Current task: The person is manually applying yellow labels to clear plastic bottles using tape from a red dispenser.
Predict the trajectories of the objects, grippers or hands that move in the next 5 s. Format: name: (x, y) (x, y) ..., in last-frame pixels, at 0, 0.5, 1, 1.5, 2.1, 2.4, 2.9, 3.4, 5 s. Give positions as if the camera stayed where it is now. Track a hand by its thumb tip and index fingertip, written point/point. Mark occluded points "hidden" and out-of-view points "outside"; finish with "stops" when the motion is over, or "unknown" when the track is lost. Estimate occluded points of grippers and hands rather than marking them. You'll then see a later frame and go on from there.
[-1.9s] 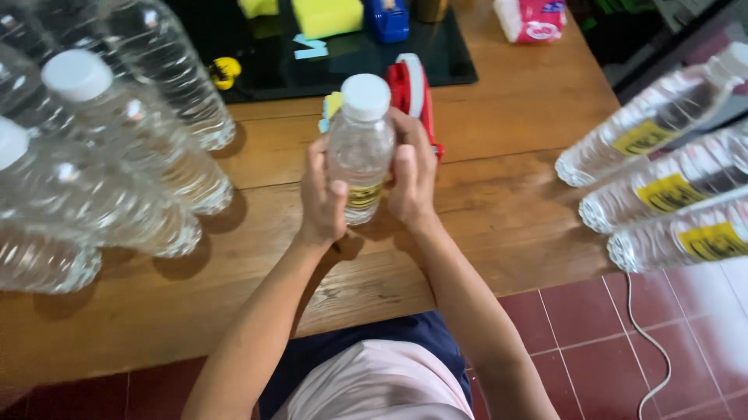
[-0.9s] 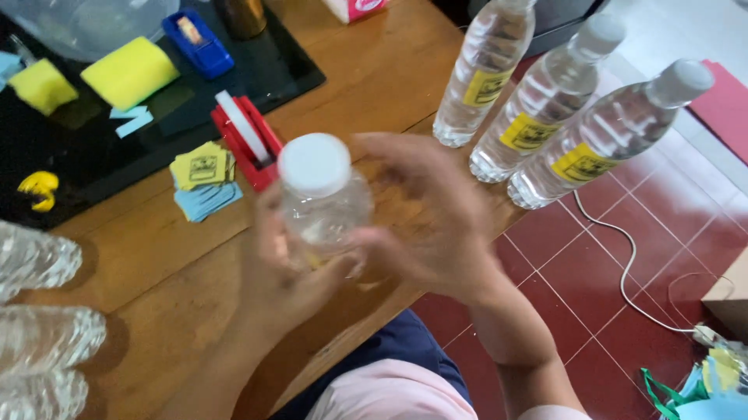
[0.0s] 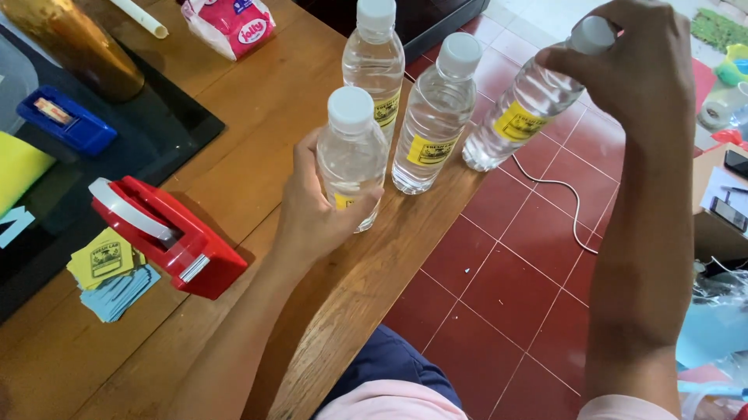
clear bottle with yellow label: (352, 166) (355, 163) (355, 166) (355, 166) (355, 166) (355, 166) (355, 166) (355, 166) (381, 47)
clear bottle with yellow label: (374, 70) (374, 70) (374, 70) (374, 91) (407, 74) (410, 74) (414, 78) (433, 77) (433, 77)
clear bottle with yellow label: (435, 120) (435, 120) (435, 120) (442, 118) (467, 85) (469, 83) (471, 88) (467, 108) (467, 108)
clear bottle with yellow label: (528, 103) (526, 97) (490, 146) stops
left hand: (380, 195)/(333, 136) (354, 184)/(319, 118) outside (394, 43)/(388, 14) (421, 20)/outside (430, 9)/outside (435, 7)/(425, 12) unknown
right hand: (542, 58)/(587, 48) (538, 49)/(584, 31) (550, 1)/outside (459, 61)/(477, 50) (489, 25)/(490, 6) (490, 21)/outside (485, 24)/outside (414, 76)/(397, 30) outside

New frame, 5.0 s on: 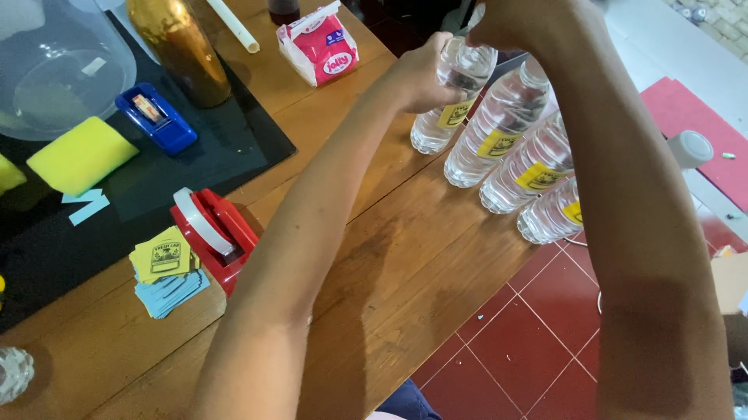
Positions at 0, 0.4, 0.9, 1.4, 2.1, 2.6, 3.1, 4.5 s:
clear bottle with yellow label: (453, 93) (464, 92) (437, 120) stops
yellow printed paper label: hidden hidden hidden hidden (147, 260) outside outside outside
left hand: (465, 101)/(450, 40) (446, 52)/outside (152, 205)/(154, 123) (140, 418)/(135, 386) outside/(72, 397) outside outside (237, 317)/(223, 294)
right hand: (473, 39)/(490, 21) (435, 11)/outside (140, 387)/(142, 238) (112, 320)/(101, 306) (179, 277)/(149, 264) outside outside (257, 347)/(259, 345)

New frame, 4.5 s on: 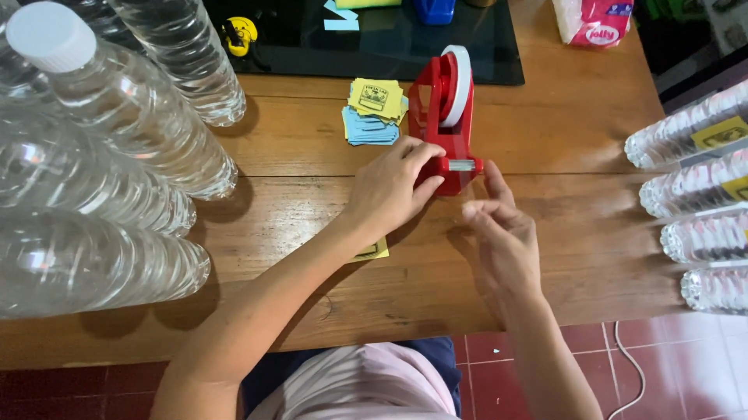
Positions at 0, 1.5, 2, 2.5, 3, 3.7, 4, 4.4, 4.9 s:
strip of clear tape: (465, 190) (459, 217) (441, 265) (388, 272) (366, 271) (354, 254) (356, 245) stops
left hand: (439, 179)/(442, 152) (461, 178)/(454, 182) (444, 251)/(440, 235) (352, 264)/(332, 215) (313, 268)/(318, 257) (310, 254)/(301, 238) (320, 250)/(322, 243) (332, 251)/(328, 251) (332, 253)/(330, 252)
right hand: (466, 207)/(462, 208) (457, 251)/(456, 250) (442, 284)/(447, 274) (422, 278)/(441, 222) (413, 286)/(430, 249) (398, 255)/(408, 228) (392, 237)/(406, 216) (389, 243)/(406, 223) (394, 238)/(414, 219)

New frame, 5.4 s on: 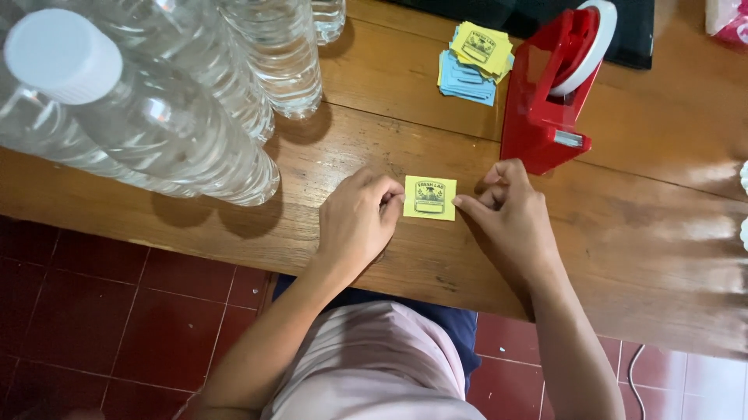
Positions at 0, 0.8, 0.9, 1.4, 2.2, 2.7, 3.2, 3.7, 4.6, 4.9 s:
clear bottle with white cap: (164, 128) (164, 128) (164, 128) (184, 130) (445, 123) (475, 120) (486, 103) stops
yellow printed paper label: (430, 197) (280, 201) (207, 184) (61, 142) (476, 80) (474, 77) (461, 70) (458, 166) (457, 149) (460, 148)
strip of clear tape: (430, 197) (278, 201) (204, 181) (52, 144) (476, 80) (474, 77) (461, 74) (458, 169) (457, 147) (460, 147)
left hand: (399, 201)/(398, 196) (205, 240)/(192, 240) (147, 234)/(114, 235) (195, 197)/(85, 226) (459, 147)/(417, 139) (457, 157)/(407, 117) (435, 175)/(386, 89) (412, 162)/(408, 156) (425, 128)/(422, 122) (432, 122)/(426, 114)
right hand: (462, 202)/(489, 186) (367, 159)/(359, 159) (293, 110)/(286, 118) (19, 99)/outside (474, 61)/outside (493, 60)/outside (540, 80)/outside (499, 187)/(557, 127) (485, 149)/(510, 107) (487, 149)/(512, 108)

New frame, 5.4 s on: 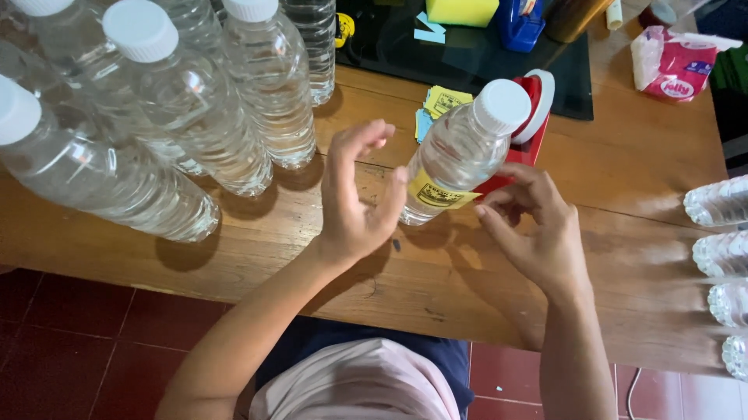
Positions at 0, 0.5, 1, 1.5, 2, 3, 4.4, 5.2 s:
clear bottle with white cap: (459, 155) (459, 155) (459, 155) (459, 155) (459, 155) (459, 155) (448, 107) (460, 124)
yellow printed paper label: (441, 194) (441, 190) (447, 190) (442, 189) (442, 189) (442, 191) (446, 125) (453, 145)
strip of clear tape: (444, 196) (470, 202) hidden hidden hidden (453, 191) hidden hidden
left hand: (401, 167)/(391, 129) (467, 218)/(483, 220) (465, 219)/(472, 225) (471, 217)/(475, 222) (471, 217)/(472, 225) (442, 212)/(416, 126) (446, 92)/(446, 77) (434, 116)/(451, 90)
right hand: (477, 207)/(495, 169) (504, 227)/(513, 219) (505, 229)/(526, 219) (489, 227)/(504, 203) (483, 221)/(494, 208) (484, 194)/(480, 194) (508, 105)/(448, 77) (500, 127)/(447, 97)

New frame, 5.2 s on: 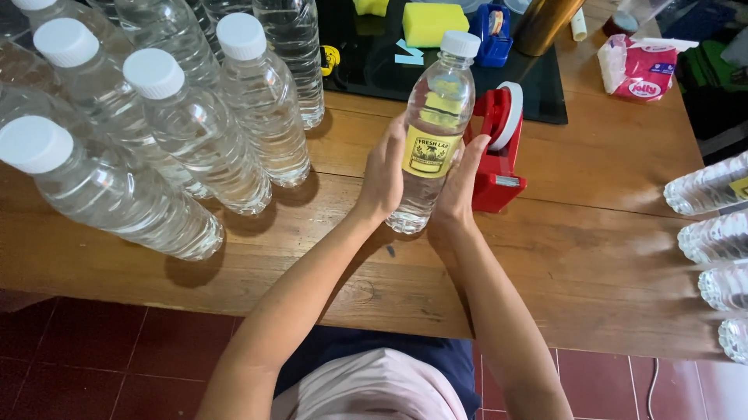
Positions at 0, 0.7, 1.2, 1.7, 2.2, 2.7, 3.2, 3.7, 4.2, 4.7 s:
yellow printed paper label: (430, 154) (430, 147) (430, 141) (432, 139) (432, 147) (432, 161) (428, 169) (428, 172) (430, 165) (432, 149)
left hand: (406, 128)/(425, 106) (395, 134)/(418, 100) (421, 145)/(408, 101) (418, 146)/(407, 100) (406, 139)/(411, 105) (393, 150)/(417, 114) (441, 160)/(420, 122) (391, 147)/(422, 127) (402, 152)/(417, 116) (425, 151)/(420, 110)
right hand: (470, 135)/(423, 113) (470, 137)/(426, 113) (469, 144)/(427, 118) (471, 142)/(431, 116) (471, 142)/(433, 117) (467, 152)/(432, 126) (464, 156)/(431, 128) (465, 149)/(433, 122) (464, 158)/(434, 130) (466, 146)/(438, 120)

